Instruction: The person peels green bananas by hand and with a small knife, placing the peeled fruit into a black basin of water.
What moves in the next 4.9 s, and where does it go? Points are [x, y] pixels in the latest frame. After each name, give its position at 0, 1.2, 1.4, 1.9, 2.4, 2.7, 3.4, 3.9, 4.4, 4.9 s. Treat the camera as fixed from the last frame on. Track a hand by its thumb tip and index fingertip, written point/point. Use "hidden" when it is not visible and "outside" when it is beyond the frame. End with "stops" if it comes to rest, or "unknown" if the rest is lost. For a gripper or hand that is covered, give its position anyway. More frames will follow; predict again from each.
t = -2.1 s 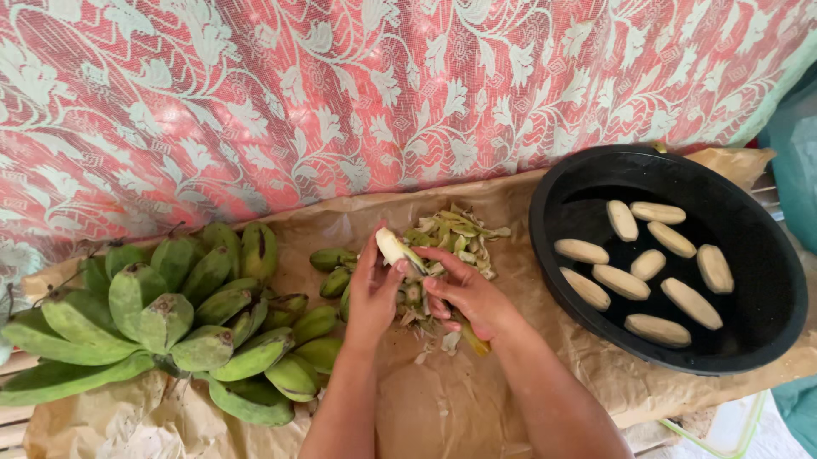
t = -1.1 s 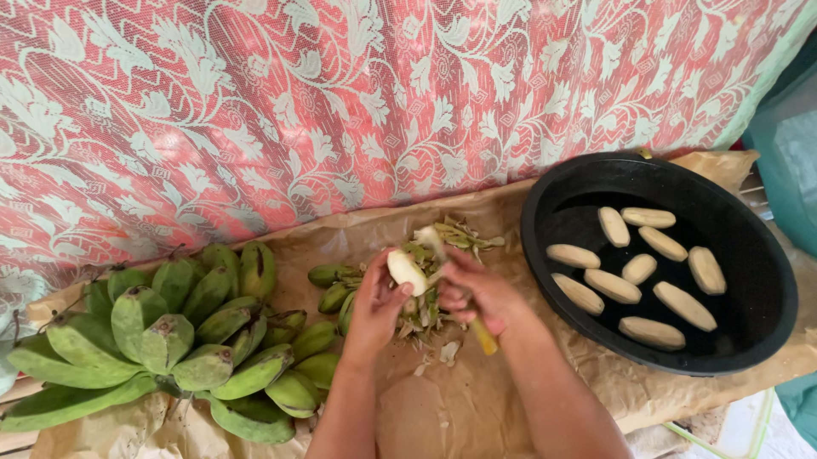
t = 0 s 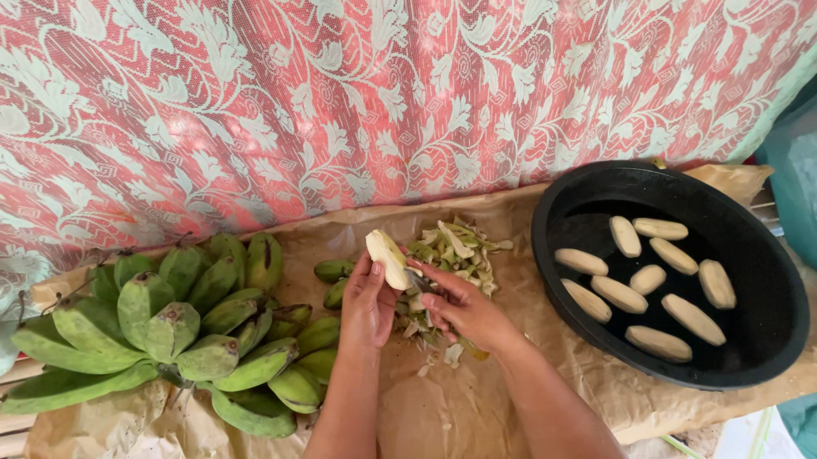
small knife with yellow handle: [440, 306] [458, 313] [486, 293] [422, 301] [426, 296] [437, 291] [431, 296] [421, 302] [430, 290] [435, 290]
pale peeled banana: [388, 260] [417, 269] [400, 269] [394, 265] [407, 269] [414, 277] [410, 274] [404, 271] [409, 272] [412, 278]
left hand: [378, 264]/[385, 241] [414, 279]/[408, 245] [387, 277]/[396, 244] [377, 263]/[388, 243] [391, 267]/[404, 246] [400, 270]/[416, 249] [393, 265]/[409, 248] [389, 264]/[399, 244] [396, 264]/[406, 242] [399, 267]/[413, 248]
right hand: [423, 300]/[412, 265] [439, 281]/[428, 254] [473, 257]/[459, 229] [413, 320]/[419, 253] [424, 314]/[431, 248] [432, 309]/[434, 246] [424, 313]/[429, 248] [415, 320]/[422, 247] [432, 313]/[439, 257] [429, 308]/[432, 252]

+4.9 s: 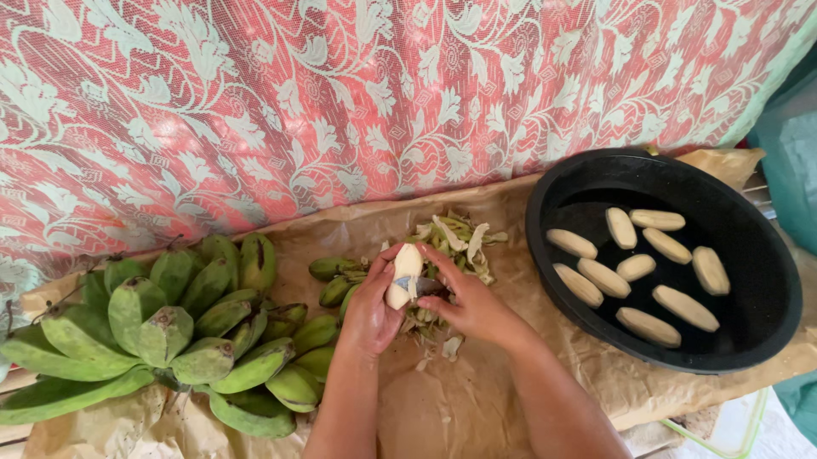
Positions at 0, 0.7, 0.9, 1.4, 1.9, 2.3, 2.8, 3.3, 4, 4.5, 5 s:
small knife with yellow handle: [428, 287] [443, 271] [437, 269] [407, 290] [412, 298] [419, 294] [432, 279] [416, 301] [440, 269] [441, 271] [461, 308]
pale peeled banana: [405, 275] [406, 286] [389, 270] [376, 263] [393, 272] [402, 277] [409, 285] [400, 277] [407, 288] [406, 286] [404, 293]
left hand: [391, 265]/[404, 246] [396, 275]/[410, 259] [373, 261]/[381, 242] [362, 260]/[361, 236] [379, 263]/[392, 246] [387, 263]/[409, 250] [398, 270]/[413, 259] [380, 262]/[410, 258] [390, 265]/[414, 268] [388, 264]/[412, 266] [386, 264]/[410, 277]
right hand: [422, 305]/[423, 249] [434, 285]/[425, 252] [430, 287]/[426, 247] [398, 308]/[396, 260] [404, 315]/[409, 249] [415, 314]/[417, 249] [423, 297]/[418, 251] [409, 318]/[416, 247] [425, 284]/[418, 253] [433, 288]/[423, 256] [435, 287]/[420, 273]

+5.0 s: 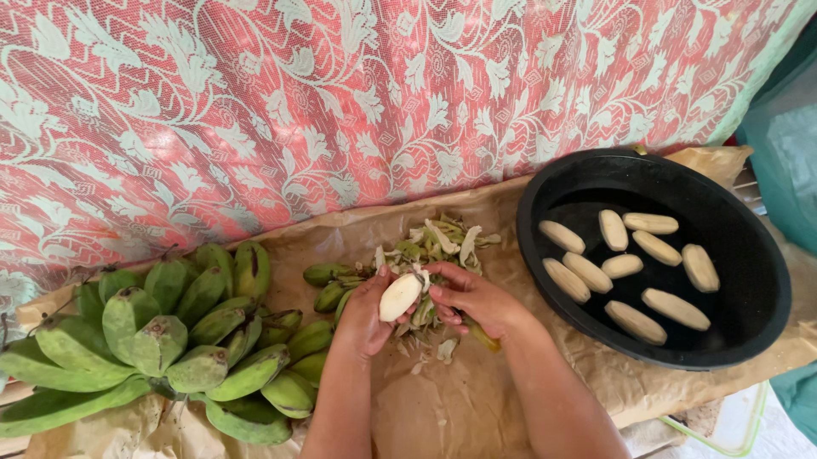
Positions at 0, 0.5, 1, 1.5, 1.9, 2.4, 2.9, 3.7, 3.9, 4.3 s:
small knife with yellow handle: [457, 310] [429, 283] [426, 277] [427, 288] [427, 278] [422, 297] [426, 300] [439, 277] [442, 276] [436, 285]
pale peeled banana: [401, 296] [385, 274] [390, 278] [392, 279] [394, 276] [388, 276] [398, 279] [403, 285] stops
left hand: [382, 267]/[406, 280] [362, 262]/[383, 253] [371, 267]/[390, 258] [375, 268]/[393, 258] [376, 268]/[391, 257] [372, 268]/[387, 256] [386, 270]/[391, 260] [392, 274]/[402, 262] stops
right hand: [430, 289]/[416, 275] [418, 301]/[417, 253] [413, 294]/[429, 232] [415, 309]/[428, 241] [418, 299]/[434, 233] [411, 313]/[422, 247] [423, 315]/[431, 248] [426, 287]/[425, 246] [431, 291]/[427, 251] [425, 299]/[421, 257]

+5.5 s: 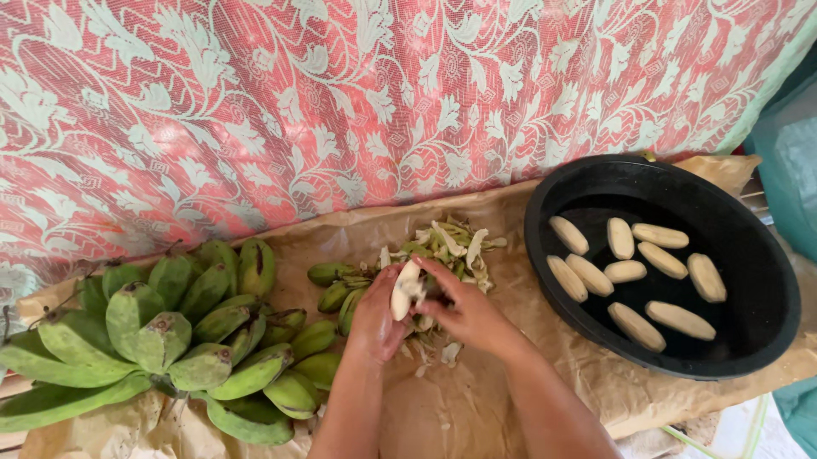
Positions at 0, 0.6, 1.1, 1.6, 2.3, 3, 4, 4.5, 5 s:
small knife with yellow handle: [431, 291] [444, 279] [429, 291] [438, 280] [429, 290] [433, 286] [446, 292] [423, 289] [422, 292]
pale peeled banana: [405, 289] [394, 290] [398, 296] [391, 283] [370, 267] [390, 269] [585, 259] stops
green banana: [257, 268] [257, 268] [257, 268] [257, 268] [257, 268] [257, 268] [257, 268] [263, 260] [287, 259]
left hand: [390, 274]/[407, 266] [386, 267]/[410, 271] [389, 272]/[407, 274] [371, 266]/[399, 264] [346, 265]/[362, 245] [369, 270]/[387, 252] [361, 210]/[360, 195] [267, 247]/[262, 225] [283, 259]/[296, 206]
right hand: [424, 310]/[422, 262] [434, 293]/[431, 250] [418, 309]/[410, 262] [428, 299]/[427, 253] [413, 305]/[417, 261] [426, 285]/[428, 255] [432, 285]/[432, 259] [410, 302]/[412, 265] [410, 303]/[412, 266]

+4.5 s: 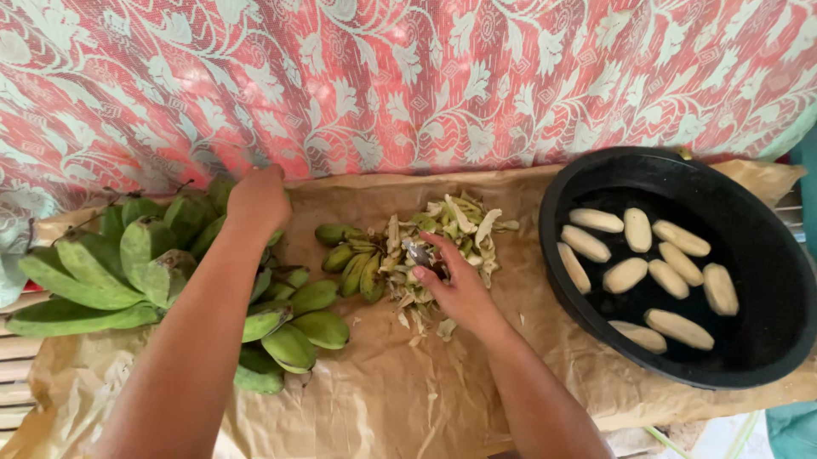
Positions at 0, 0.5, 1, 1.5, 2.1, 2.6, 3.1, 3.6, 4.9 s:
small knife with yellow handle: [430, 260] [428, 263] [463, 279] [462, 280] [464, 278] [484, 266] [404, 264] [409, 268] [420, 277]
green banana: [274, 210] [297, 205] [420, 214] [414, 236] [415, 250] [360, 230] [372, 239] stops
left hand: [280, 201]/[278, 179] [294, 212]/[312, 160] [391, 203]/[387, 197] [426, 257]/[409, 227] [416, 261]/[411, 240] [330, 241]/[376, 230] [373, 246]/[391, 233] [372, 245]/[392, 236] [378, 253]/[370, 228]
right hand: [416, 272]/[422, 236] [415, 272]/[422, 236] [464, 251]/[451, 216] [450, 250]/[446, 242] [466, 239]/[463, 251] [463, 228]/[480, 204] [391, 276]/[413, 217] [398, 277]/[407, 232] [402, 279]/[399, 243]

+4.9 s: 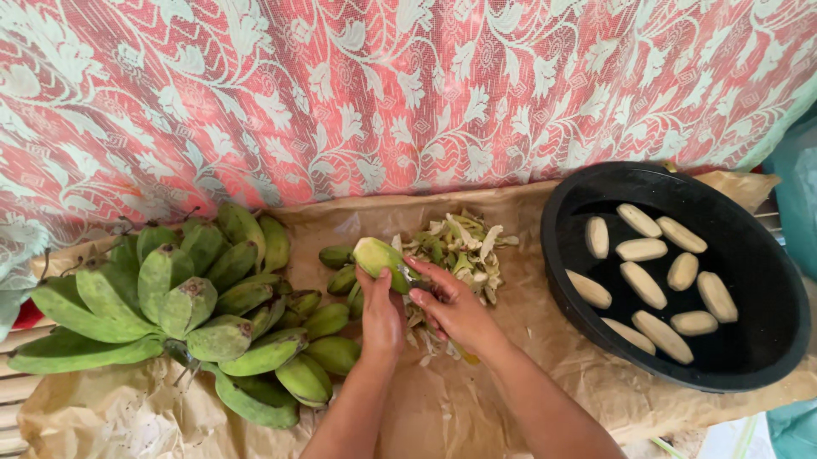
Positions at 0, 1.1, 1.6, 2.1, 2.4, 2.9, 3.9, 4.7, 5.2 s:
small knife with yellow handle: [428, 293] [449, 305] [441, 306] [458, 296] [471, 294] [416, 291] [441, 310] [455, 307] [457, 308]
green banana: [382, 263] [386, 262] [387, 267] [395, 263] [376, 261] [371, 264] [379, 267] [398, 273] [410, 275]
left hand: [383, 271]/[374, 246] [379, 269]/[373, 238] [385, 274]/[381, 243] [390, 278]/[384, 241] [366, 276]/[363, 242] [350, 266]/[364, 248] [359, 267]/[369, 245] [380, 261]/[388, 244] [405, 271]/[401, 242]
right hand: [411, 296]/[405, 260] [419, 276]/[406, 256] [408, 282]/[397, 249] [438, 262]/[418, 243] [437, 261]/[449, 216] [402, 298]/[396, 260] [418, 285]/[405, 267] [431, 279]/[418, 252] [434, 276]/[421, 250]

